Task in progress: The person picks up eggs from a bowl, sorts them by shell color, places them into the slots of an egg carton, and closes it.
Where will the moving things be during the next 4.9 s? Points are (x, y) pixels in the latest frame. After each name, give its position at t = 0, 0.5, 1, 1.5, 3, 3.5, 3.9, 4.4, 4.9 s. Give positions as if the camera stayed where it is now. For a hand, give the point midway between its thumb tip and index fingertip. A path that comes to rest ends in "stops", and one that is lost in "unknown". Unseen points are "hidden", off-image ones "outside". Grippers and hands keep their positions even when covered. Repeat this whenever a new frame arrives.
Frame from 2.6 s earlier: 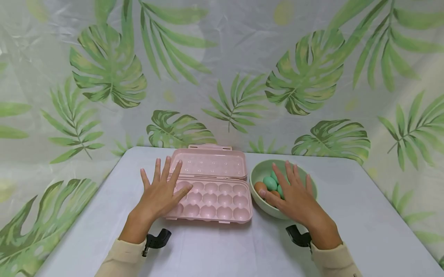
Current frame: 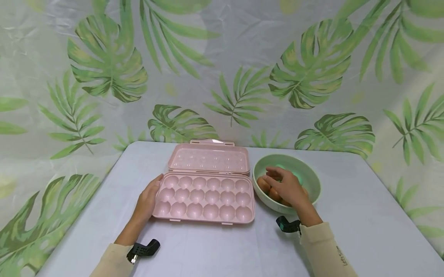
brown egg: (263, 183) (263, 183) (263, 183) (263, 185) (262, 182) (263, 180) (262, 177) (257, 177) (251, 180)
right hand: (267, 172) (266, 175) (263, 177) (262, 180) (262, 178) (264, 176) (264, 171) (259, 172) (252, 175)

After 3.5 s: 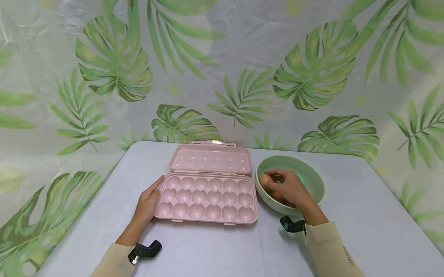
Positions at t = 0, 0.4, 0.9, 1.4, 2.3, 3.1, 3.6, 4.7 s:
brown egg: (266, 181) (265, 178) (261, 177) (254, 180) (249, 187) (245, 194) (244, 197) (243, 197)
right hand: (267, 177) (267, 172) (262, 172) (256, 175) (249, 184) (245, 192) stops

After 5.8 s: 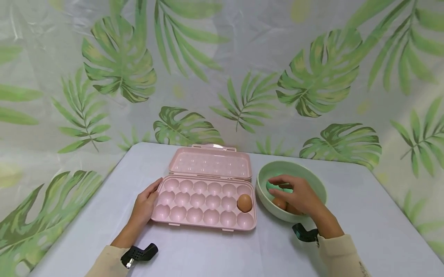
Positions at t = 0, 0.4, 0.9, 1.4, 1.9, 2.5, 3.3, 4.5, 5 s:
brown egg: (280, 202) (280, 202) (280, 202) (280, 202) (278, 202) (278, 202) (277, 200) (277, 192) (276, 189)
right hand: (272, 185) (276, 191) (280, 193) (277, 198) (275, 200) (275, 201) (275, 198) (279, 189) (278, 186)

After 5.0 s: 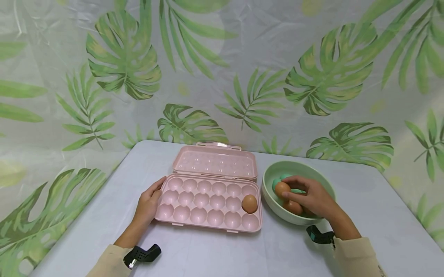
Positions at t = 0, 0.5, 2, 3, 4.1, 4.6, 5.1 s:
brown egg: (282, 190) (280, 189) (251, 183) (240, 188) (233, 194) (233, 196) (232, 201)
right hand: (285, 187) (282, 185) (253, 179) (241, 184) (234, 190) (233, 192) (233, 194)

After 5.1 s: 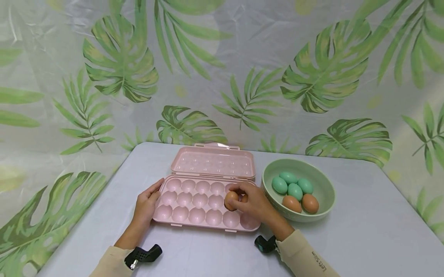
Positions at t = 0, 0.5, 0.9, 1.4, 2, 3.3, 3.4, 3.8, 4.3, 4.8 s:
right hand: (233, 194) (232, 194) (232, 193) (235, 191) (239, 187) (282, 179) (284, 181) (293, 186) (295, 190) (294, 193)

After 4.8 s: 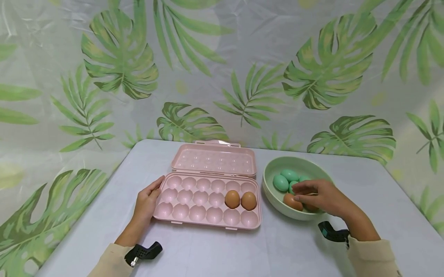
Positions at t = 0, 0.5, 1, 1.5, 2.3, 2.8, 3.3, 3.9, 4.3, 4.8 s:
brown egg: (293, 202) (293, 202) (291, 202) (291, 202) (291, 202) (291, 202) (289, 200) (290, 197) (291, 193) (290, 190)
right hand: (295, 192) (291, 194) (288, 196) (286, 198) (286, 199) (286, 199) (287, 197) (290, 191) (291, 187) (291, 184)

